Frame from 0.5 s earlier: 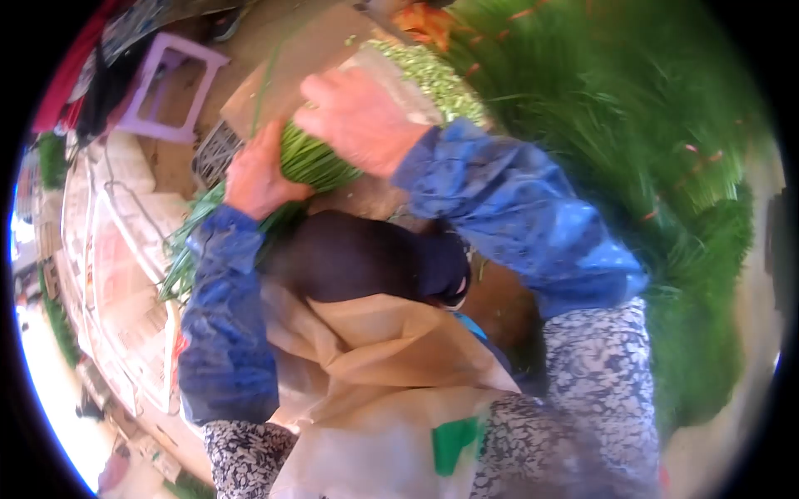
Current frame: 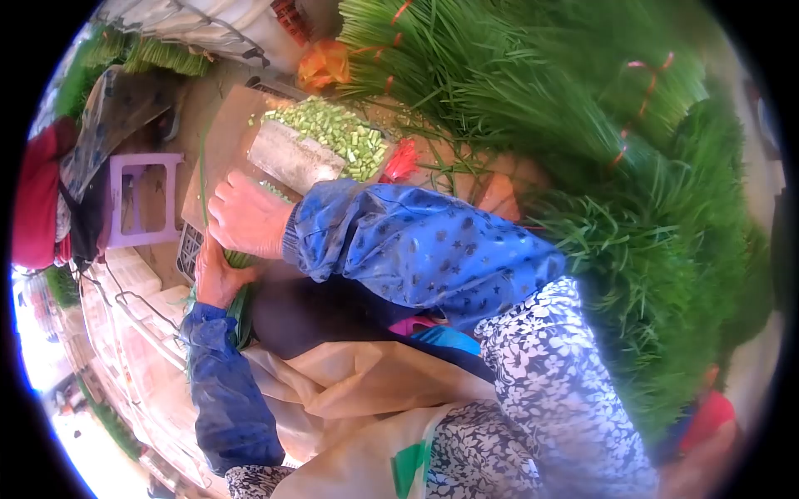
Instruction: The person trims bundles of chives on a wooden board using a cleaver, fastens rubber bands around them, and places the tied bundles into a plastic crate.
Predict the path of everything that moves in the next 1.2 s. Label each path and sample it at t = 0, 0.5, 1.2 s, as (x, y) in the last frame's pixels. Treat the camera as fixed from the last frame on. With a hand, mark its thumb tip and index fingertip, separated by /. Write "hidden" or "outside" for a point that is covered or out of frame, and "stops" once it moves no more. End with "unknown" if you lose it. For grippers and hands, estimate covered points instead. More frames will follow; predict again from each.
bundle of green chives: (237, 268) (241, 264) (118, 290)
left hand: (256, 266)/(227, 221) (258, 268)/(222, 220) (130, 301)/(80, 279)
right hand: (228, 230)/(231, 223) (241, 227)/(237, 217) (279, 209)/(275, 194)

